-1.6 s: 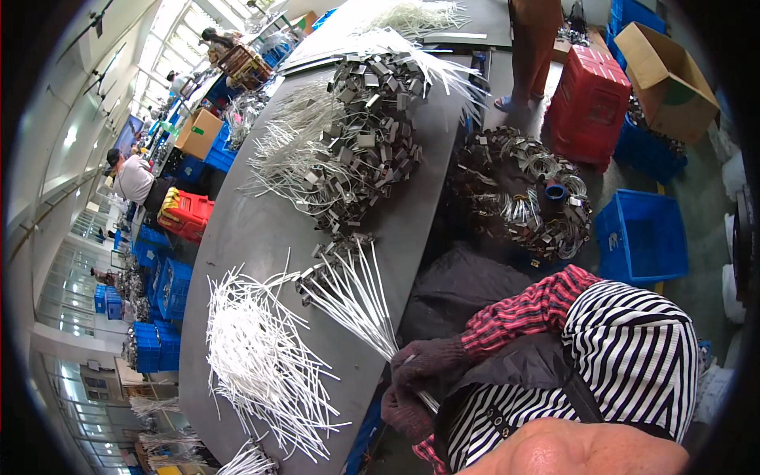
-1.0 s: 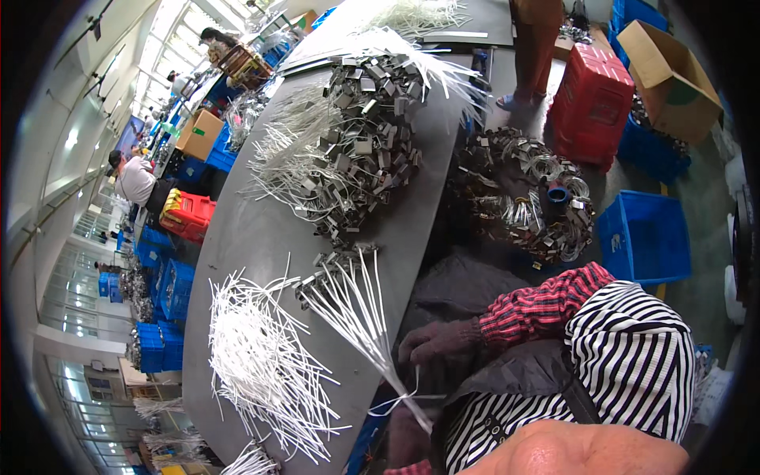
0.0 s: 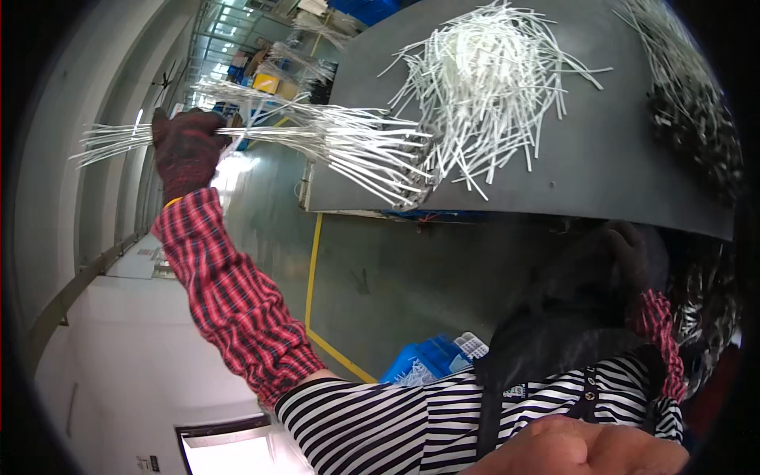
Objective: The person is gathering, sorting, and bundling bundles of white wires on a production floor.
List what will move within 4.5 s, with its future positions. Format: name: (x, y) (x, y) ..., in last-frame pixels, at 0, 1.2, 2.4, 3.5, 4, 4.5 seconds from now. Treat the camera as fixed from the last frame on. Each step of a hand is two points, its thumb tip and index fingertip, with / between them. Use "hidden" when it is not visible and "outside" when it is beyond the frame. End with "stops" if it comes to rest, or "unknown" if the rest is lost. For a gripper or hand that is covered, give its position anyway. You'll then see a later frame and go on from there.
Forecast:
tied bundle of white-sleeved wires: (279, 137) (371, 144) stops
handful of white sleeves: hidden hidden (453, 123) (604, 85) (601, 138) (593, 112)
left hand: (224, 136)/(220, 127) (442, 141)/(422, 152) (451, 149)/(438, 133) (600, 118)/(598, 117) (616, 129)/(619, 117) (606, 112)/(606, 106)
right hand: (610, 237)/(606, 234) (617, 204)/(614, 203) (605, 198)/(604, 199) (591, 79)/(596, 84) (592, 97)/(606, 55) (671, 125)/(661, 99)

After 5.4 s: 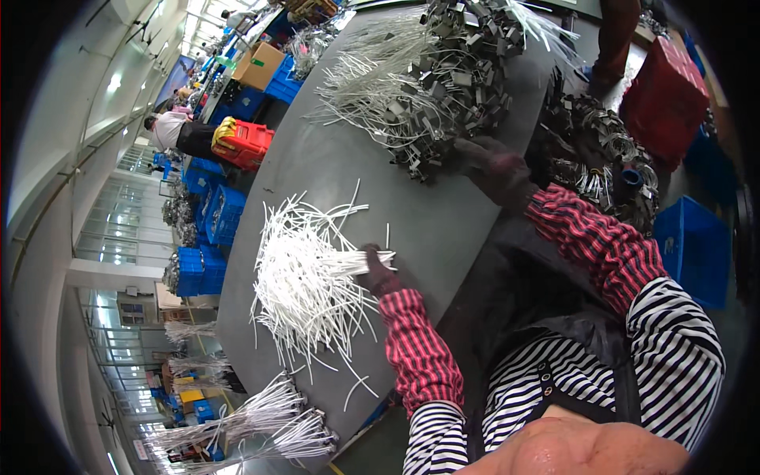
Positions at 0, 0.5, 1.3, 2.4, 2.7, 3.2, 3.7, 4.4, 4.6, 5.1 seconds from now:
handful of white sleeves: (356, 262) (364, 253) (457, 181) (448, 217) (384, 244) (471, 157) (440, 192) (449, 205) (443, 204) (402, 241)
thin wire with gray block: hidden (468, 131) (582, 203) (409, 182) stops
thin wire with gray block: hidden hidden hidden hidden hidden (488, 137) (573, 231) (488, 205) (379, 185) (408, 188)
left hand: (373, 247)/(374, 247) (403, 235)/(390, 231) (486, 168)/(492, 169) (482, 211)/(492, 211) (416, 232)/(419, 232) (508, 158)/(513, 161) (466, 177)/(480, 175) (480, 196)/(496, 198) (478, 201)/(484, 201) (432, 230)/(431, 225)
right hand: (468, 170)/(460, 139) (481, 189)/(476, 177) (638, 263)/(636, 249) (502, 218)/(497, 186) (478, 136)/(470, 109) (540, 219)/(538, 204) (660, 294)/(659, 285) (584, 241)/(580, 215) (492, 210)/(486, 181) (475, 137)/(464, 128)

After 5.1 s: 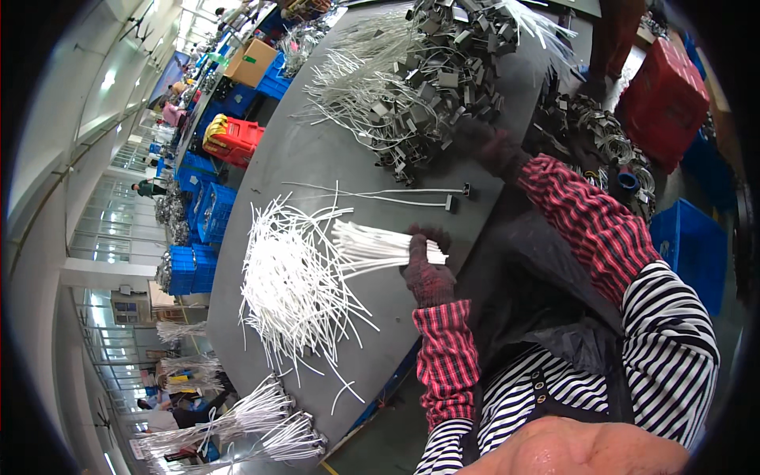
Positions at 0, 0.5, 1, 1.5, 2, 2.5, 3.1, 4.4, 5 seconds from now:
handful of white sleeves: (386, 247) (429, 156) (427, 190) (439, 199) (373, 222) (423, 159) (410, 200) (409, 179) (422, 179)
thin wire with gray block: hidden (519, 146) (584, 233) (506, 207) (386, 181) stops
thin wire with gray block: hidden hidden hidden hidden hidden (455, 139) (559, 236) hidden hidden
thin wire with gray block: hidden hidden hidden hidden hidden hidden hidden (440, 152) (550, 223)
left hand: (417, 237)/(417, 230) (471, 158)/(479, 161) (450, 176)/(464, 174) (488, 195)/(490, 196) (407, 219)/(404, 215) (464, 162)/(476, 168) (440, 181)/(453, 180) (448, 172)/(459, 178) (453, 165)/(464, 164)
right hand: (465, 138)/(453, 129) (530, 246)/(526, 238) (657, 304)/(657, 296) (584, 247)/(581, 220) (426, 141)/(420, 119) (515, 235)/(506, 224) (656, 297)/(656, 290) (495, 233)/(481, 226) (642, 294)/(640, 285)

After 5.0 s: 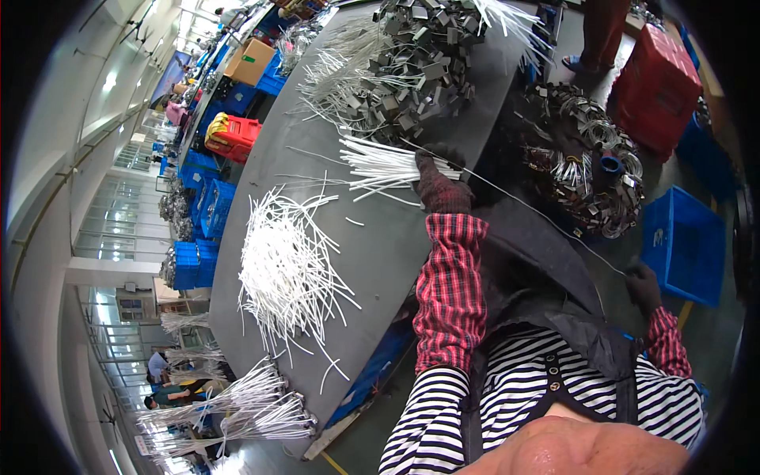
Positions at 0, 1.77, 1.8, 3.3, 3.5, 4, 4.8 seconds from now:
handful of white sleeves: (394, 165) (411, 156) (412, 152) (376, 212) (313, 244) (328, 205) (380, 190)
thin wire with gray block: hidden (404, 101) (406, 102) (289, 170) (269, 232) hidden hidden
thin wire with gray block: hidden hidden hidden hidden hidden (400, 145) (538, 218)
left hand: (422, 151)/(433, 149) (448, 160)/(452, 160) (449, 151)/(458, 154) (410, 211)/(414, 208) (341, 250)/(354, 255) (359, 208)/(364, 207) (401, 175)/(414, 169)
right hand: (628, 278)/(626, 269) (468, 205)/(460, 185) (474, 217)/(468, 200) (438, 217)/(427, 193) (379, 235)/(368, 215) (434, 224)/(434, 215) (648, 278)/(648, 270)

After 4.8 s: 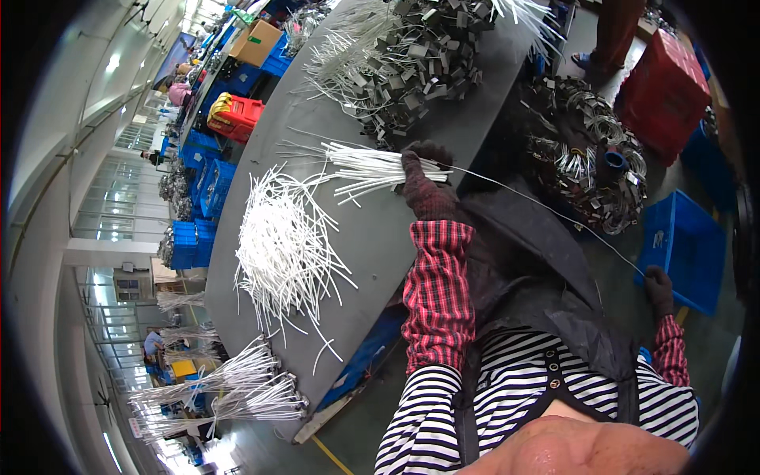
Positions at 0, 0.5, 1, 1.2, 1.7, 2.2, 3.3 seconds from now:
handful of white sleeves: (382, 167) (403, 167) (355, 163) (354, 188) (409, 123) (391, 149) (364, 165)
thin wire with gray block: (540, 204) (475, 182) (336, 134) (336, 134) (336, 134) hidden hidden
thin wire with gray block: hidden hidden hidden hidden (486, 167) (552, 205) hidden
left hand: (404, 154)/(418, 148) (429, 161)/(451, 163) (381, 173)/(389, 178) (376, 178)/(383, 176) (461, 123)/(463, 125) (421, 131)/(430, 132) (390, 166)/(398, 164)
right hand: (647, 277)/(647, 269) (595, 241)/(593, 224) (426, 123)/(411, 96) (442, 66)/(431, 44) (514, 215)/(512, 201) (646, 291)/(647, 281) (441, 47)/(448, 29)

